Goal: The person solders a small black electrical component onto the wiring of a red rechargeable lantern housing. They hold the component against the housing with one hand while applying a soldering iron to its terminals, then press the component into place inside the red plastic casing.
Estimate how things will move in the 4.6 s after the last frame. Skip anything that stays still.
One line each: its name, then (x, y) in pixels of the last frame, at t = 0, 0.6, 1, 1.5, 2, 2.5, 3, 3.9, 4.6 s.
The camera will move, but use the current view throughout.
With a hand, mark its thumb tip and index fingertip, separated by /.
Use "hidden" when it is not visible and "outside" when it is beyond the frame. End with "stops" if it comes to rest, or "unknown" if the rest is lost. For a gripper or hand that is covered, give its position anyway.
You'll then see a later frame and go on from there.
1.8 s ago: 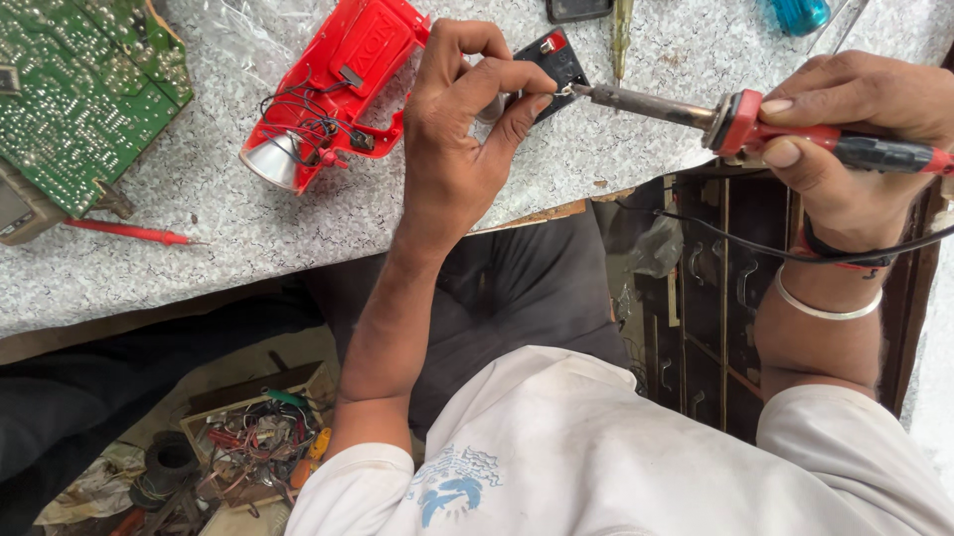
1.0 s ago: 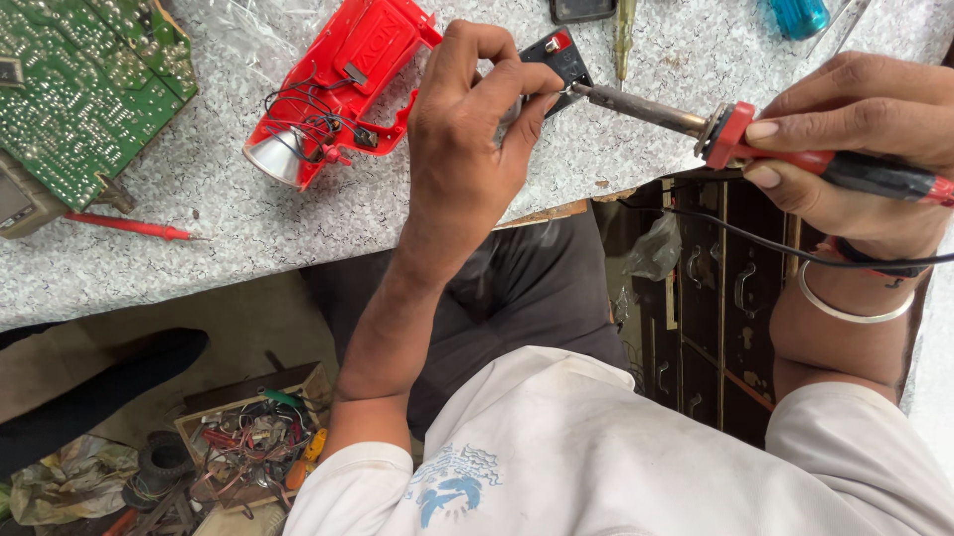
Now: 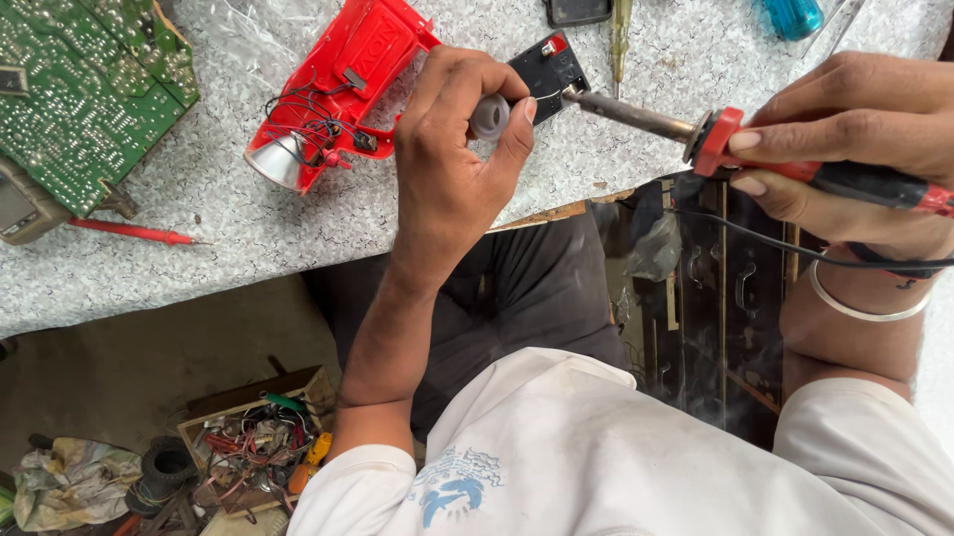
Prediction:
red and black soldering iron: (745, 147) (766, 131) (764, 125) (764, 132) (831, 107) outside (828, 32) (828, 32) hidden
small black battery: (547, 74) (547, 74) (547, 74) (547, 74) (547, 74) (547, 74) (547, 74) outside outside
small spool of solder wire: (487, 116) (498, 117) (501, 119) (514, 115) (479, 138) (455, 184) (131, 164) hidden hidden
left hand: (533, 104)/(515, 97) (547, 110)/(528, 101) (544, 113)/(528, 98) (553, 110)/(538, 94) (505, 127)/(489, 116) (478, 173)/(460, 159) (162, 146)/(129, 130) (321, 42)/(296, 13) outside
right hand: (742, 181)/(743, 141) (764, 160)/(775, 114) (750, 158)/(766, 110) (750, 161)/(758, 116) (812, 127)/(828, 93) outside/(949, 16) (880, 2)/outside (422, 45)/outside (398, 60)/outside

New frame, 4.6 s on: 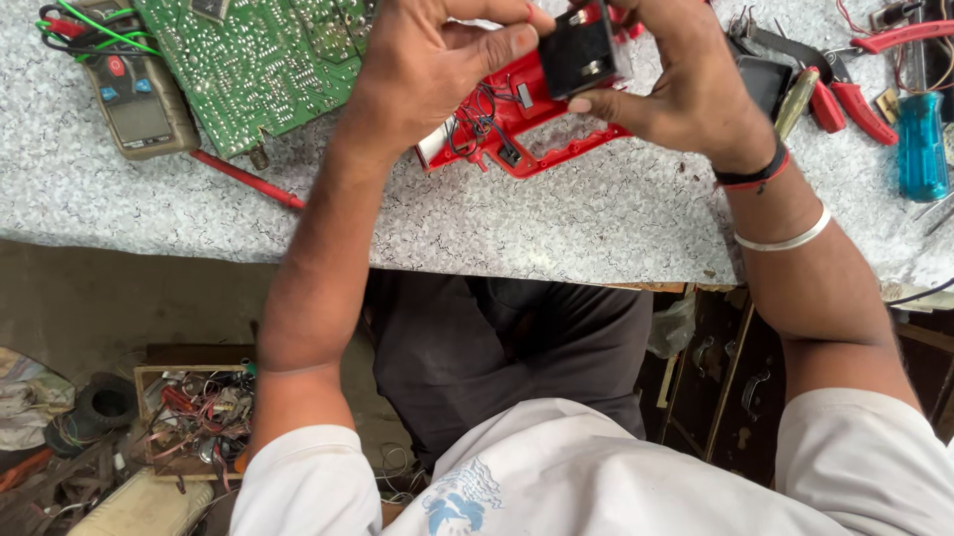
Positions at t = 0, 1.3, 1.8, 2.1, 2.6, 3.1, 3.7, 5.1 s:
small black battery: (581, 55) (607, 50) (630, 41) (625, 40) (602, 34) (587, 46) stops
left hand: (532, 37)/(541, 22) (572, 36)/(559, 22) (576, 57)/(563, 45) (581, 56)/(569, 42) (572, 46)/(562, 34) (560, 22)/(555, 2) (558, 23)/(558, 14) (564, 22)/(560, 11)
right hand: (573, 115)/(591, 11) (616, 21)/(624, 16) (597, 42)/(605, 28) (595, 40)/(609, 39) (609, 69)/outside (555, 121)/outside (627, 107)/outside unknown

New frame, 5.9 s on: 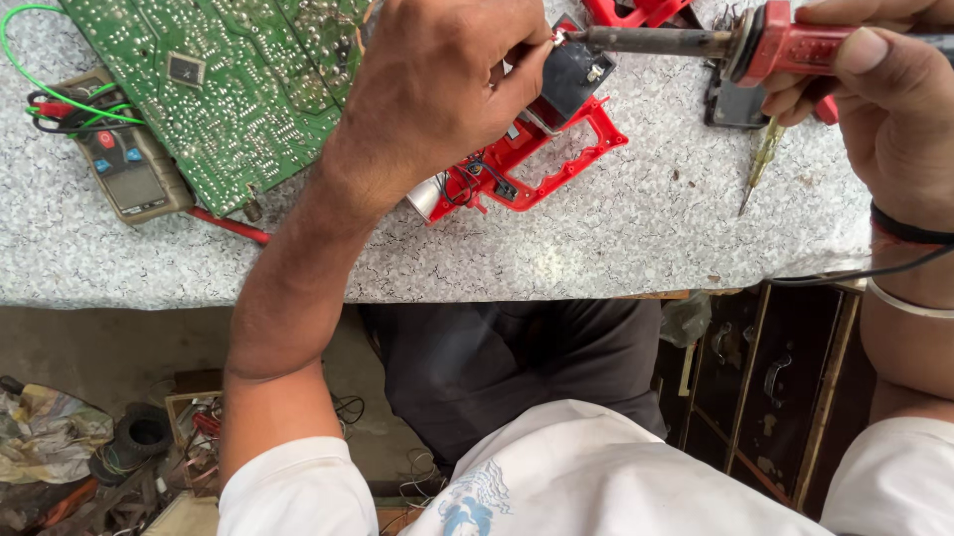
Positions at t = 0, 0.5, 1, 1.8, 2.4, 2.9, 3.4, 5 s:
red and black soldering iron: (787, 45) (763, 79) (753, 89) (813, 58) (778, 70) (773, 65) (756, 77) outside
left hand: (536, 47)/(516, 60) (541, 48)/(518, 64) (539, 53)/(517, 69) (542, 50)/(532, 44) (545, 46)/(535, 43) (547, 42)/(533, 41) (537, 42)/(530, 40) (530, 42)/(523, 40)
right hand: (851, 49)/(816, 43) (784, 127)/(782, 65) (773, 151)/(767, 87) (843, 109)/(812, 52) (796, 112)/(785, 58) (784, 106)/(770, 60) (769, 110)/(765, 66) (759, 125)/(823, 25)

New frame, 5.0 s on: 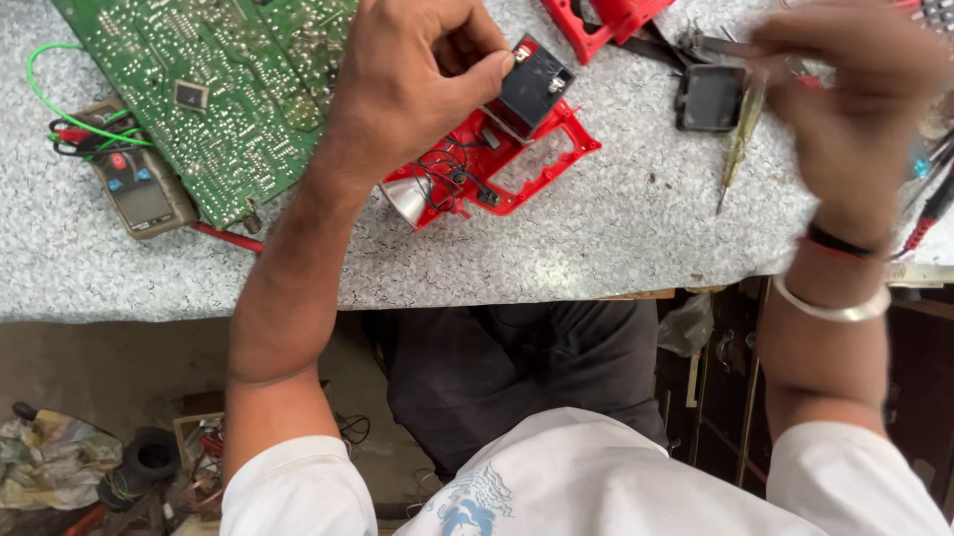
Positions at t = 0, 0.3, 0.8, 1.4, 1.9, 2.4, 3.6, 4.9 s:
small black battery: (529, 88) (536, 90) (546, 94) (545, 80) (540, 81) (538, 83) (527, 98) (522, 117)
left hand: (501, 56)/(494, 54) (511, 56)/(494, 50) (519, 73)/(515, 56) (491, 135)/(474, 118) (493, 141)/(487, 138) (530, 119)/(526, 101) (516, 119)/(517, 96) (522, 115)/(508, 101)
right hand: (719, 122)/(765, 26) (523, 167)/(504, 31) (531, 174)/(519, 38) (550, 150)/(550, 31) (584, 84)/(596, 35) (555, 109)/(562, 73) (528, 150)/(515, 39) (929, 155)/outside

